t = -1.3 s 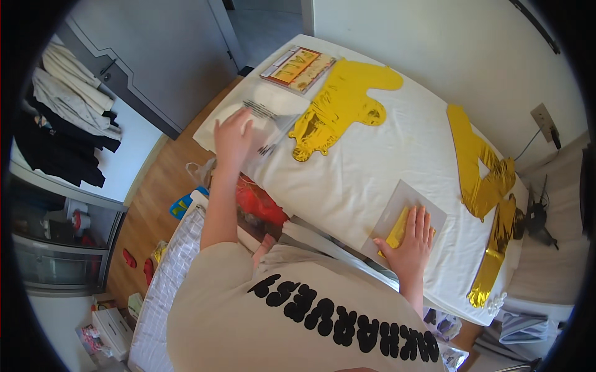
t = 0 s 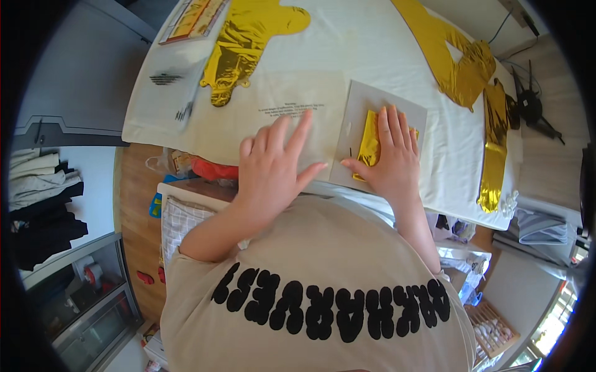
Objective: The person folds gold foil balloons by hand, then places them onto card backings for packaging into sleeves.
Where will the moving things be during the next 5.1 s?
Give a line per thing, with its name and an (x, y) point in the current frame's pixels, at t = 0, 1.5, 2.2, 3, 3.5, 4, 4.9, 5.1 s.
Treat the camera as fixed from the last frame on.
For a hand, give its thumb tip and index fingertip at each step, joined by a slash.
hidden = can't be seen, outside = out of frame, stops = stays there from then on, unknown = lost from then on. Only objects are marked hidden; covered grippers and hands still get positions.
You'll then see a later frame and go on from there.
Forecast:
clear plastic sleeve with warning text: (293, 113) (299, 132) (302, 125) (308, 132) stops
grey card backing: (380, 138) (380, 138) (381, 143) (381, 148) (379, 149) (378, 148) (344, 140) (342, 138)
folded gold foil balloon: (384, 147) (384, 147) (386, 151) (389, 156) (388, 156) (387, 156) (351, 148) (346, 146)
left hand: (316, 166)/(304, 123) (348, 169)/(343, 116) (335, 138)/(333, 99) (337, 142)/(343, 103) (348, 155)/(344, 110) (345, 149)/(344, 110) stops

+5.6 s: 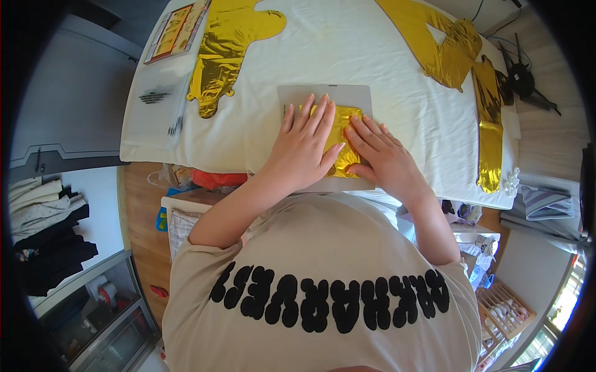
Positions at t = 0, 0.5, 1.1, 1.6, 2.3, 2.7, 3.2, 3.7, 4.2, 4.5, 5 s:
clear plastic sleeve with warning text: (298, 135) (295, 135) (295, 137) (291, 139) (328, 127) (333, 121) (338, 130) (338, 130) (334, 127) stops
grey card backing: (326, 137) (314, 136) (300, 137) (292, 139) (328, 127) (333, 121) (338, 130) (338, 130) (334, 127) stops
folded gold foil balloon: (331, 140) (316, 140) (302, 144) (294, 144) (327, 131) (335, 126) (341, 134) (341, 134) (342, 132) (339, 130) (338, 131)
left hand: (337, 144)/(330, 104) (333, 142)/(327, 105) (332, 146)/(331, 108) (337, 154)/(337, 116) (360, 157)/(377, 124) (363, 165)/(381, 121) (331, 81)/(363, 67) (296, 358)/outside (366, 137)/(365, 99) (366, 141)/(365, 104) (365, 142)/(365, 104)
right hand: (353, 168)/(348, 128) (348, 170)/(348, 132) (338, 172)/(337, 139) (338, 172)/(339, 159) (451, 150)/(454, 147) (511, 126)/(512, 126) (511, 127)/(510, 128) (506, 127)/(512, 126) (434, 153)/(435, 146) (419, 151)/(419, 147) (414, 147)/(415, 142)

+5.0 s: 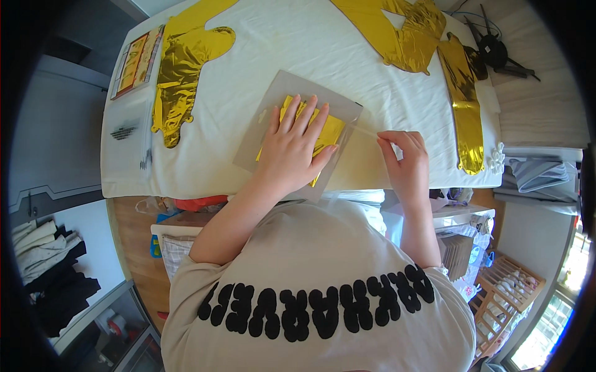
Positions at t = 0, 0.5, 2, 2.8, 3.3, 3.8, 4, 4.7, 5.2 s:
clear plastic sleeve with warning text: (298, 133) (298, 133) (306, 135) stops
grey card backing: (298, 133) (298, 133) (306, 135) stops
folded gold foil balloon: (301, 139) (300, 138) (304, 141) (312, 139) stops
thin clear straw: (367, 133) (344, 122) hidden hidden hidden hidden hidden hidden hidden
left hand: (330, 146)/(325, 107) (332, 148)/(325, 106) (325, 178)/(350, 120) (304, 163)/(288, 114) (282, 190)/(277, 140) (290, 159)/(291, 122) (294, 163)/(288, 120) (301, 156)/(291, 122) (325, 151)/(328, 108)
right hand: (383, 142)/(383, 137) (360, 133)/(363, 127) (335, 164)/(332, 154) (292, 146)/(290, 109) (286, 161)/(285, 115) (285, 185)/(291, 112) (290, 157)/(299, 104) (287, 164)/(300, 102) (402, 99)/(371, 73)

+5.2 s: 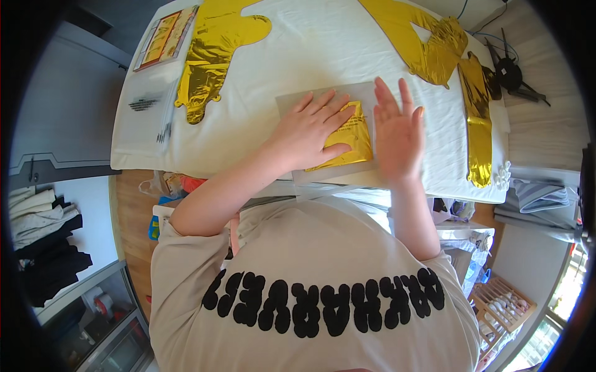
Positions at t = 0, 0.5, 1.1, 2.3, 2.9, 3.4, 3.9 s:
left hand: (346, 147)/(353, 106) (343, 144)/(350, 104) (340, 135)/(349, 104) (341, 140)/(349, 102) (342, 142)/(346, 104) (344, 146)/(359, 114) (344, 153)/(360, 117)
right hand: (425, 106)/(397, 79) (358, 194)/(357, 177) (349, 194)/(361, 170) unknown

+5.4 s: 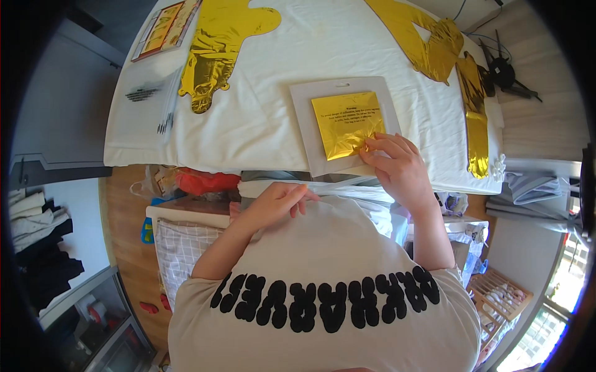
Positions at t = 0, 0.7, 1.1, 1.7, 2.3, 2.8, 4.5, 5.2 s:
clear plastic sleeve with warning text: (346, 125) (348, 126) (349, 124) (347, 130) (343, 135) (343, 143) (338, 149) (345, 146)
grey card backing: (346, 125) (349, 124) (349, 123) (347, 128) (343, 134) (343, 143) (338, 149) (345, 146)
folded gold foil balloon: (349, 124) (353, 122) (352, 123) (349, 128) (344, 133) (344, 144) (338, 150) (343, 148)
thin clear straw: hidden hidden hidden hidden hidden (384, 150) (378, 164) (380, 164)
left hand: (307, 187)/(313, 203) (318, 174)/(331, 198) (315, 170)/(323, 198) (303, 173)/(317, 189) (279, 183)/(278, 164) (306, 197)/(314, 174) (337, 199)/(358, 175) (324, 181)/(342, 154)
right hand: (378, 161)/(367, 154) (349, 176)/(342, 167) (325, 193)/(321, 186) (435, 176)/(429, 169) (411, 193)/(422, 171) (391, 190)/(392, 175) (387, 194)/(382, 195) (376, 186)/(365, 187)

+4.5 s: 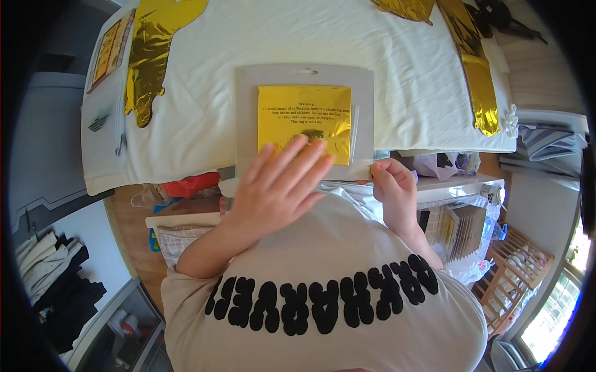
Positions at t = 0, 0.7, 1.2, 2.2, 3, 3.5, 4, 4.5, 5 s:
clear plastic sleeve with warning text: (304, 123) (307, 119) (312, 121) (301, 118) (327, 114) (354, 135) (385, 155) (395, 191) (406, 201)
grey card backing: (304, 123) (307, 119) (312, 121) (301, 118) (327, 114) (354, 135) (385, 155) (395, 187) (406, 201)
folded gold foil balloon: (304, 125) (306, 122) (311, 123) (305, 120) (325, 119) (351, 140) (383, 161) (395, 198) (401, 206)
thin clear straw: (357, 132) (356, 133) (362, 134) (350, 133) (380, 138) (400, 167) hidden hidden hidden
left hand: (309, 184)/(325, 153) (291, 165)/(303, 130) (252, 173)/(243, 125) (340, 136)/(347, 89) (275, 132)/(228, 64) (303, 163)/(306, 145) (338, 166)/(340, 164) (358, 192)/(354, 184) (367, 197)/(367, 190)
right hand: (373, 167)/(367, 169) (355, 162)/(344, 164) (364, 161)/(351, 169) (352, 158)/(341, 167) (367, 165)/(356, 167) (393, 186)/(386, 167) (447, 154)/(436, 146) (409, 184)/(425, 165) (436, 188)/(432, 179)

